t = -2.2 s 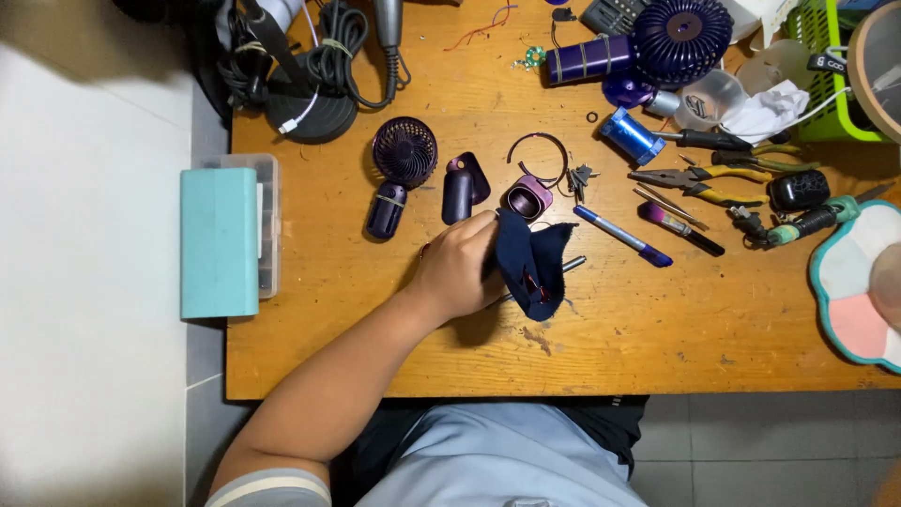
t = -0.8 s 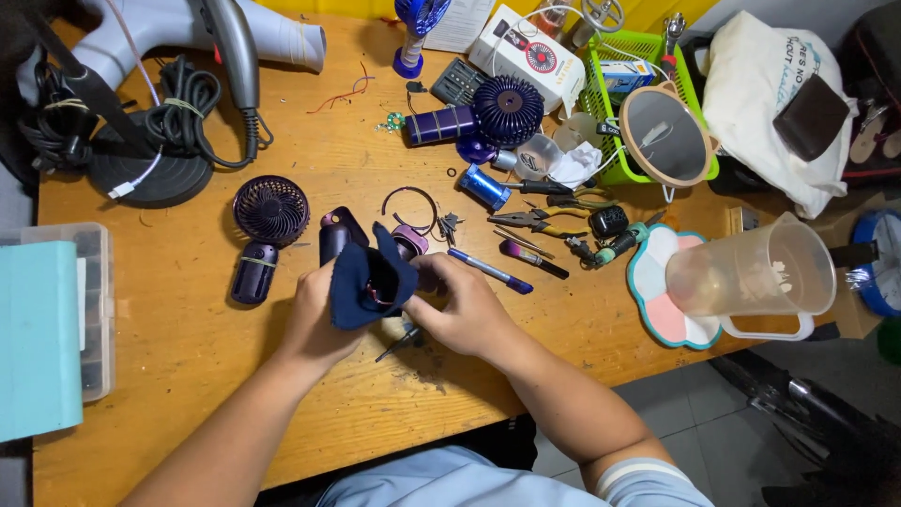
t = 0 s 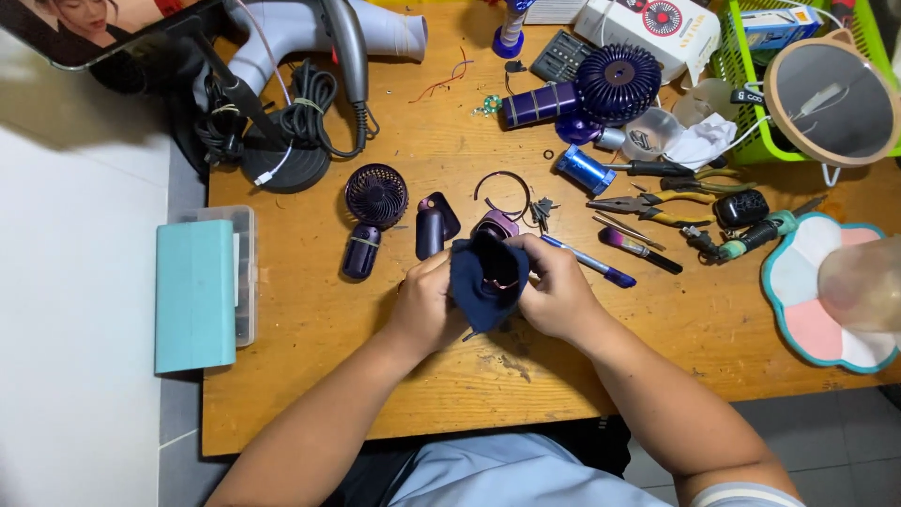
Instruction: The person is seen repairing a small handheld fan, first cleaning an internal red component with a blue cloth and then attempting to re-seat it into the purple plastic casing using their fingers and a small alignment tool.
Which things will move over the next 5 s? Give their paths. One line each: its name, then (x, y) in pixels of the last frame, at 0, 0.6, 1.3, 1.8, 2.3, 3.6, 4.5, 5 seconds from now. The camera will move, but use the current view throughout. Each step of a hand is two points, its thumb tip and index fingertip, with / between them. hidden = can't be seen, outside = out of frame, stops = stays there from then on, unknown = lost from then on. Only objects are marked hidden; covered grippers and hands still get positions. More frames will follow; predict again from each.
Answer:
dark blue cloth: (487, 282) (500, 257) (477, 257) (487, 276) (497, 261) (491, 284) (513, 261) (518, 264)
red plastic frame half: (497, 283) (506, 263) hidden hidden hidden hidden hidden hidden
left hand: (479, 281)/(466, 298) (504, 285)/(485, 289) (477, 264)/(478, 284) (481, 263)/(492, 257) (469, 251)/(469, 259) (486, 280)/(496, 271) (494, 290)/(501, 284) (499, 292)/(506, 285)
right hand: (495, 266)/(493, 249) (511, 261)/(509, 271) (506, 257)/(490, 254) (504, 274)/(501, 287) (517, 255)/(505, 271) (501, 286)/(499, 286) (658, 384)/(661, 355) unknown

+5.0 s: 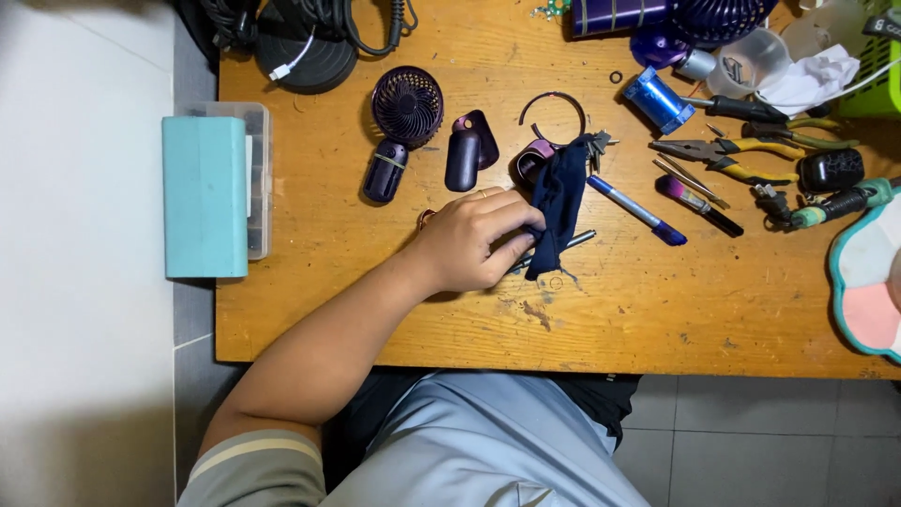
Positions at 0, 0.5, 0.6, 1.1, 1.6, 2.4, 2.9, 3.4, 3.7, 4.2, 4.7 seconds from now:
dark blue cloth: (558, 206) (547, 199) (548, 196) (540, 169) (533, 172) (540, 204) (543, 200) (525, 199) (517, 197) (539, 179) (541, 217)
red plastic frame half: hidden hidden hidden hidden (526, 166) hidden hidden (520, 183) (508, 186) (516, 176) (533, 233)
left hand: (531, 236)/(540, 229) (528, 233)/(539, 225) (526, 232)/(536, 225) (532, 236)/(540, 223) (522, 220)/(508, 219) (518, 210)/(519, 207) (514, 213)/(520, 204) (500, 201)/(501, 224) (481, 193)/(485, 214) (514, 213)/(515, 222) (510, 239)/(495, 249)

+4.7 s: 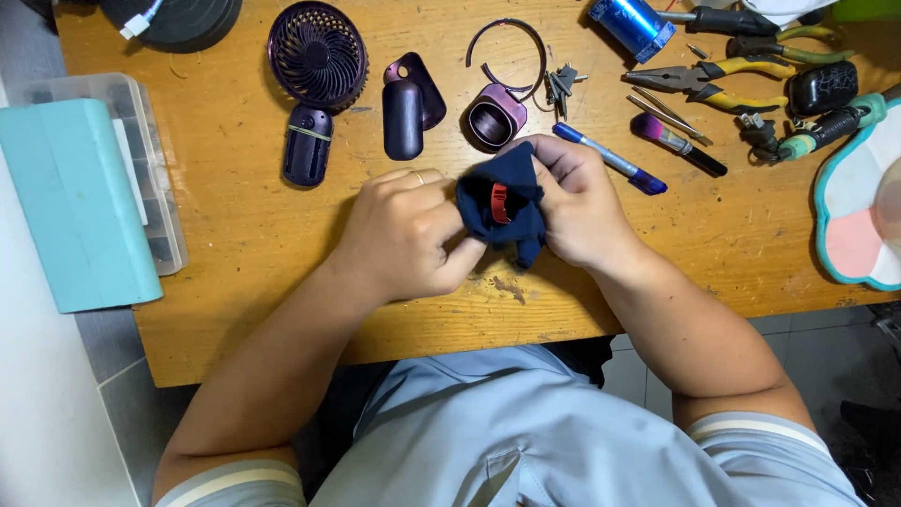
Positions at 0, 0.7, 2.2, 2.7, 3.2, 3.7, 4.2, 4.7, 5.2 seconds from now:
dark blue cloth: (504, 204) (509, 196) (348, 257) (352, 194) stops
red plastic frame half: (498, 204) (470, 195) (346, 116) (439, 94) (447, 93) (455, 109) (474, 123) (481, 135) (490, 147)
red plastic frame half: (367, 199) (367, 199) (367, 199) (386, 258) (485, 256) (516, 143) (502, 132) (510, 139) (499, 147)
slim metal screwdriver: hidden hidden (492, 238) (492, 238) (480, 262) (508, 232) stops
left hand: (471, 219)/(455, 233) (468, 195)/(461, 222) (366, 162)/(345, 152) (438, 137)/(441, 142) (422, 121)/(439, 149) (466, 166)/(478, 147) (478, 172)/(479, 110) (492, 189)/(482, 140) (496, 199)/(488, 152)
right hand: (524, 148)/(509, 160) (540, 142)/(507, 143) (400, 232)/(388, 206) (413, 269)/(404, 254) (516, 235)/(525, 245) (543, 133)/(560, 89) (515, 176)/(509, 160) (506, 205)/(532, 126) (478, 230)/(511, 158)

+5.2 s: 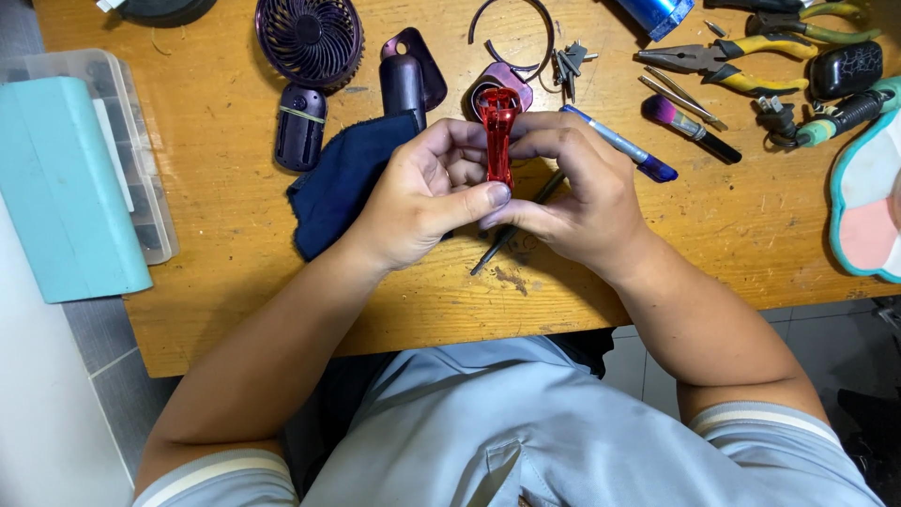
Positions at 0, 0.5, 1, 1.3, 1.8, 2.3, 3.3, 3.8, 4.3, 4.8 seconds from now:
red plastic frame half: (494, 137) (492, 133) (495, 145) (488, 155) (538, 237) (535, 197) (528, 168) (615, 60) (544, 114) (489, 132)
red plastic frame half: (504, 137) (501, 133) (504, 145) (501, 156) (542, 243) (537, 206) (529, 177) (612, 70) (546, 122) (494, 137)
pink-purple square fan casing: (501, 90) (501, 90) (501, 90) (501, 90) (501, 90) (501, 90) (501, 90) (488, 114) (478, 138) (483, 143)
left hand: (500, 192)/(491, 142) (497, 192)/(502, 121) (495, 194)/(508, 138) (493, 208)/(501, 157) (520, 284)/(540, 246) (518, 227)/(527, 204) (492, 174)/(516, 164) (498, 168)/(504, 122) (471, 154)/(477, 99) (486, 155)/(486, 90)
right hand: (481, 225)/(516, 149) (494, 200)/(497, 181) (498, 207)/(524, 176) (493, 233)/(524, 136) (576, 219)/(539, 215) (599, 159)/(562, 179) (532, 178)/(516, 141) (626, 87)/(624, 44) (558, 115)/(571, 55) (506, 140)/(504, 98)

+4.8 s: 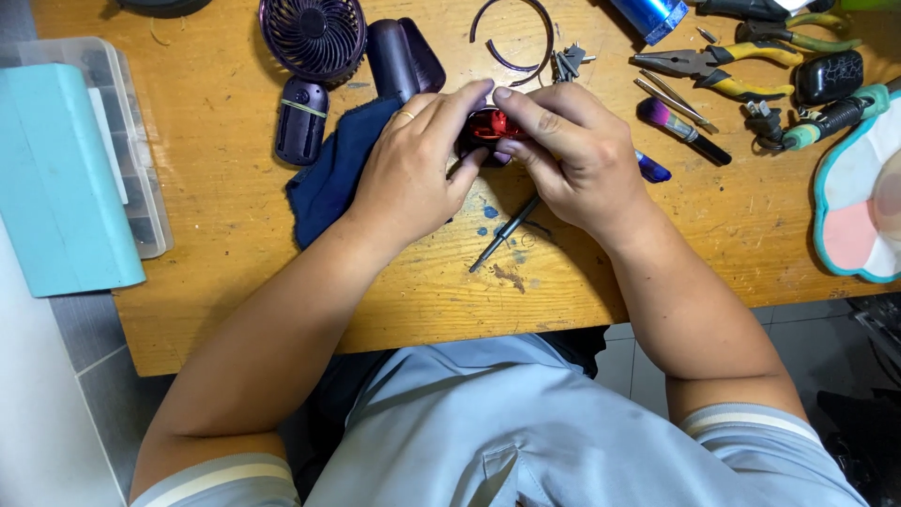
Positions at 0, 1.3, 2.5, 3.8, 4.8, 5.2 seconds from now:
dark blue cloth: (332, 176) (332, 176) (332, 176) (553, 250) (523, 245) (528, 255)
pink-purple square fan casing: (483, 138) (483, 156) stops
dark purple handle cover: (391, 61) (394, 64) (551, 198) hidden hidden hidden
left hand: (484, 151)/(486, 86) (426, 106)/(390, 38) (484, 182)/(498, 167) (541, 232)/(553, 194) (507, 203)/(505, 218) (513, 214)/(515, 225)
right hand: (504, 136)/(504, 93) (555, 110)/(571, 48) (544, 179)/(549, 118) (539, 200)/(546, 188) (569, 175)/(562, 166) (574, 174)/(563, 161)

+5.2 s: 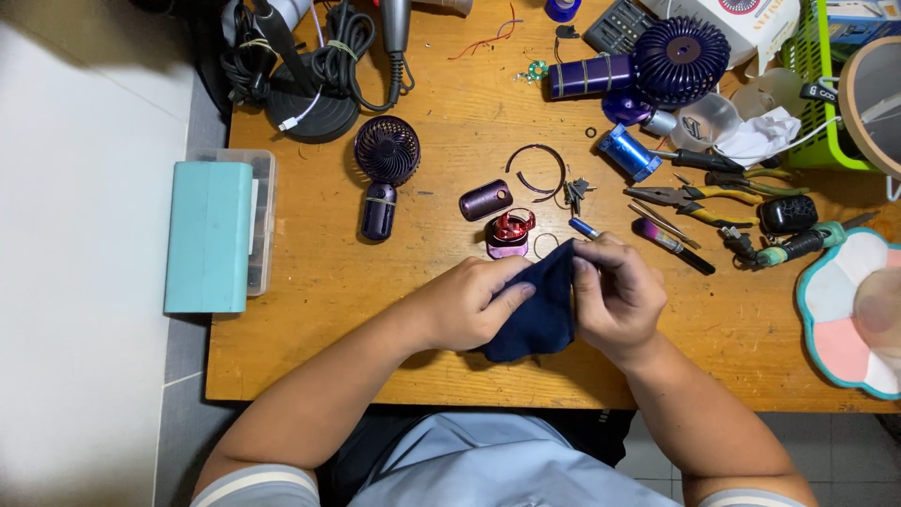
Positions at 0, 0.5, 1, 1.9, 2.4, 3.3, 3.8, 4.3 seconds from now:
dark blue cloth: (538, 307) (541, 323) (527, 309) (540, 257) (542, 265) (536, 281) (507, 264) (511, 263)
left hand: (529, 282)/(531, 292) (541, 306)/(542, 309) (528, 265)/(545, 266) (533, 277)/(530, 280) (519, 275)/(532, 261) (530, 281)/(524, 288) (514, 259)/(501, 274) (517, 262)/(507, 269)
right hand: (576, 259)/(567, 249) (550, 266)/(545, 255) (619, 350)/(530, 262) (538, 275)/(546, 274) (551, 265)/(552, 266) (558, 275)/(548, 273) (533, 275)/(530, 258) (540, 272)/(537, 264)

